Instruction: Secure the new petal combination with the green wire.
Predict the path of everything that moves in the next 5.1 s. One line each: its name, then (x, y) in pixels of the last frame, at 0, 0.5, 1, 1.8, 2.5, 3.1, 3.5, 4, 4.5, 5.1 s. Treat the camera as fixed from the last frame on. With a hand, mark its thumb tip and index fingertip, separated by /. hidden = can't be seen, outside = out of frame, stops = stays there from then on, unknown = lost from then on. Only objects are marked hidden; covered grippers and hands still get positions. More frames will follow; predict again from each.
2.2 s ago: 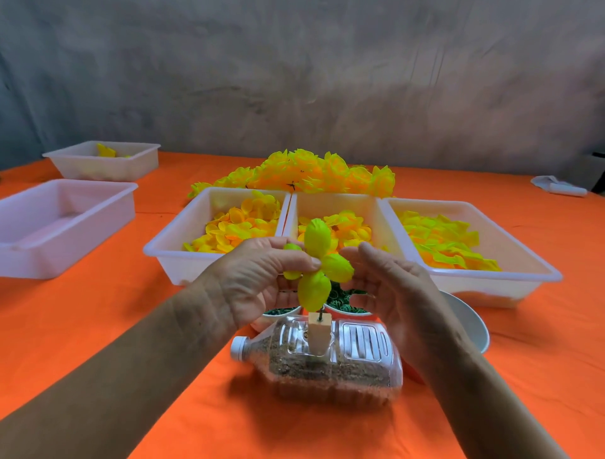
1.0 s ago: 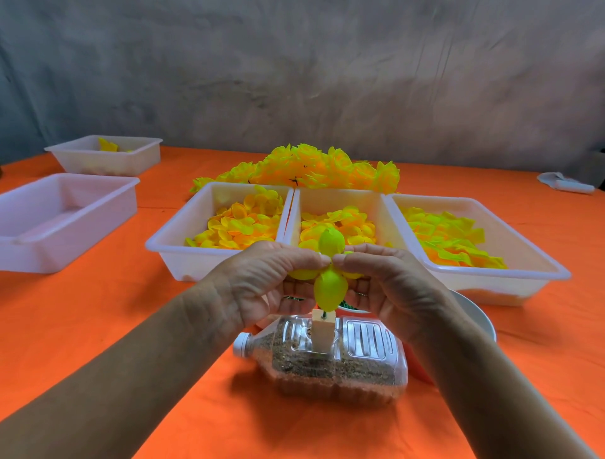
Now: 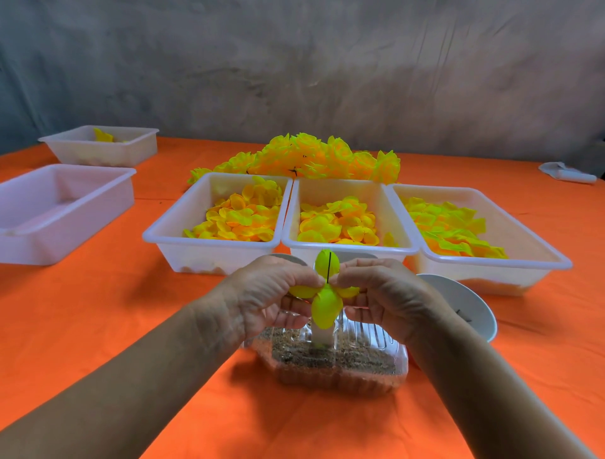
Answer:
small yellow four-lobed petal: (327, 288) (326, 288) (325, 290) (327, 297) (330, 306) stops
small green wire ring: hidden hidden hidden hidden hidden hidden hidden (342, 259) (343, 239) (323, 251)
left hand: (324, 283)/(324, 284) (322, 285)/(326, 284) (322, 289)/(320, 290) (321, 292)/(313, 292) (338, 297)/(331, 293) stops
right hand: (326, 286)/(333, 283) (327, 287)/(328, 279) (325, 294)/(330, 283) (327, 298)/(331, 288) (369, 258)/(366, 255) (340, 274)/(329, 264) (336, 272)/(324, 271) (341, 260)/(337, 252) (351, 246)/(346, 237) (322, 263)/(328, 244)

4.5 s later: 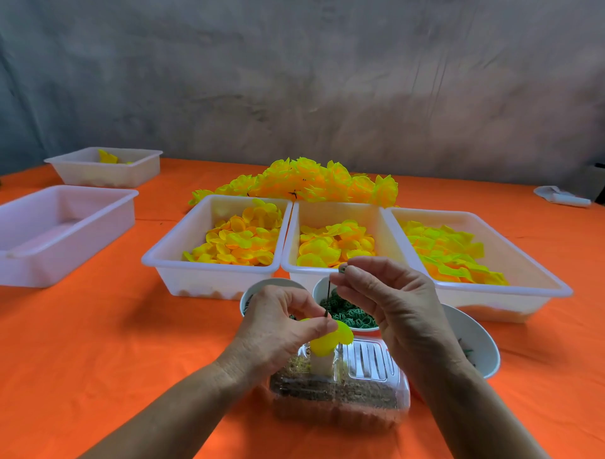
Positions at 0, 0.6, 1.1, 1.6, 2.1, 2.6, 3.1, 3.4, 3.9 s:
small green wire ring: (342, 269) (322, 281) (325, 287) (325, 284) (327, 285) stops
right hand: (351, 276)/(345, 266) (322, 294)/(327, 274) (321, 302)/(326, 280) (322, 296)/(328, 280) (328, 295)/(333, 276) (328, 296)/(332, 277) (332, 298)/(334, 277) stops

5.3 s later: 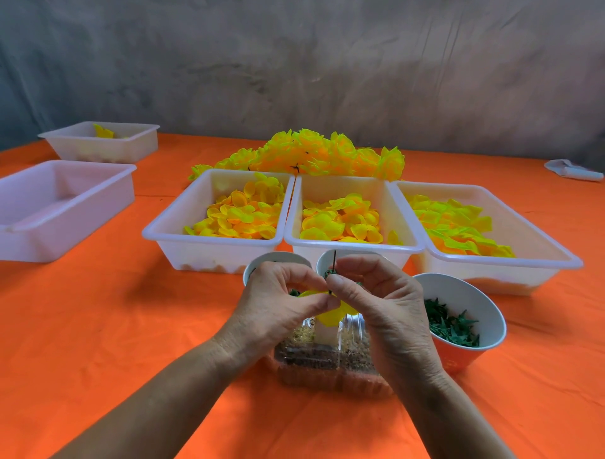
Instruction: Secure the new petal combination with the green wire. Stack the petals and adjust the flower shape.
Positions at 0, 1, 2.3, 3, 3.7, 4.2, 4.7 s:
small green wire ring: (331, 275) (330, 285) (332, 286) hidden hidden hidden (332, 297)
large yellow four-lobed petal: hidden hidden hidden hidden (360, 214) (361, 201) (372, 204)
left hand: (348, 298)/(336, 287) (327, 286)/(327, 285) (346, 293)/(335, 289) (345, 295)/(334, 298) (346, 294)/(334, 298) (351, 293)/(339, 292) (313, 227)/(312, 226)
right hand: (332, 283)/(335, 268) (323, 296)/(330, 291) (330, 291)/(331, 289) (328, 232)/(332, 228) (368, 206)/(370, 208) (369, 194)/(373, 186) (382, 207)/(388, 168)

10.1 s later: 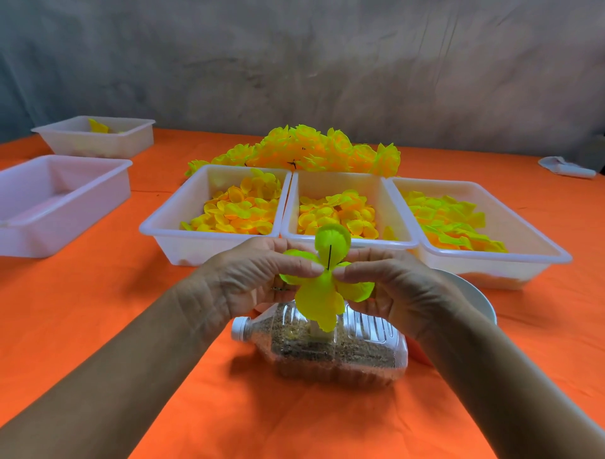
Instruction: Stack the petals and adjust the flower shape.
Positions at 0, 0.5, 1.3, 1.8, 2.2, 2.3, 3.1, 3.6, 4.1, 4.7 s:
large yellow four-lobed petal: (328, 274) (329, 283) (326, 283) (325, 289) (325, 290) (325, 289) (329, 303) (325, 305) stops
left hand: (324, 280)/(328, 259) (322, 279)/(323, 262) (319, 282)/(325, 259) (318, 289)/(321, 269) (318, 291)/(318, 271) (318, 291)/(319, 261) (339, 291)/(329, 285) stops
right hand: (329, 283)/(322, 262) (331, 283)/(334, 271) (326, 283)/(329, 270) (326, 288)/(332, 278) (324, 292)/(333, 279) (324, 291)/(334, 278) (330, 290)/(336, 276) (331, 229)/(329, 223) (319, 221)/(329, 220) (350, 196)/(353, 198)

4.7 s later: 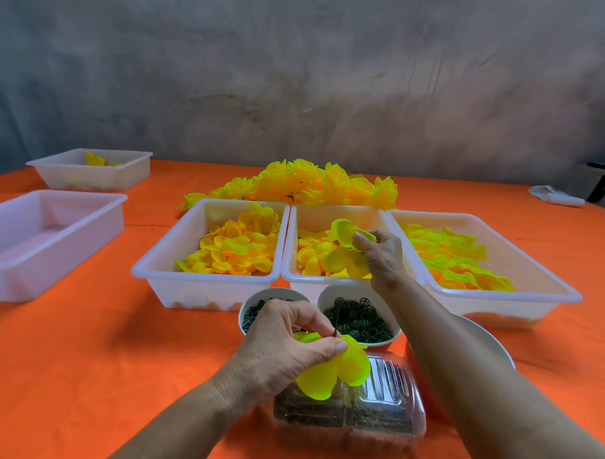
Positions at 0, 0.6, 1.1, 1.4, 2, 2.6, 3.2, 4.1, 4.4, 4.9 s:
large yellow four-lobed petal: (332, 364) (333, 364) (333, 363) (334, 363) (333, 364) (332, 365) (333, 366) (330, 376) stops
large yellow four-lobed petal: (350, 248) (355, 234) (350, 244) (360, 239) (352, 271) (338, 298) (332, 309) (327, 329) (330, 326) (338, 325)
left hand: (349, 347)/(339, 344) (351, 343)/(342, 339) (349, 343)/(339, 337) (352, 344)/(340, 341) (351, 345)/(335, 342) (353, 343)/(340, 337) (354, 344)/(341, 330) (326, 333)/(323, 316) (329, 316)/(319, 314) (326, 328)/(315, 330)
right hand: (352, 233)/(354, 235) (350, 232)/(356, 231) (353, 239)/(352, 244) (354, 248)/(355, 247) (350, 273)/(347, 268) (347, 305)/(328, 293) (347, 305)/(336, 300) (353, 311)/(344, 311) (347, 309)/(340, 313) (366, 297)/(353, 282)

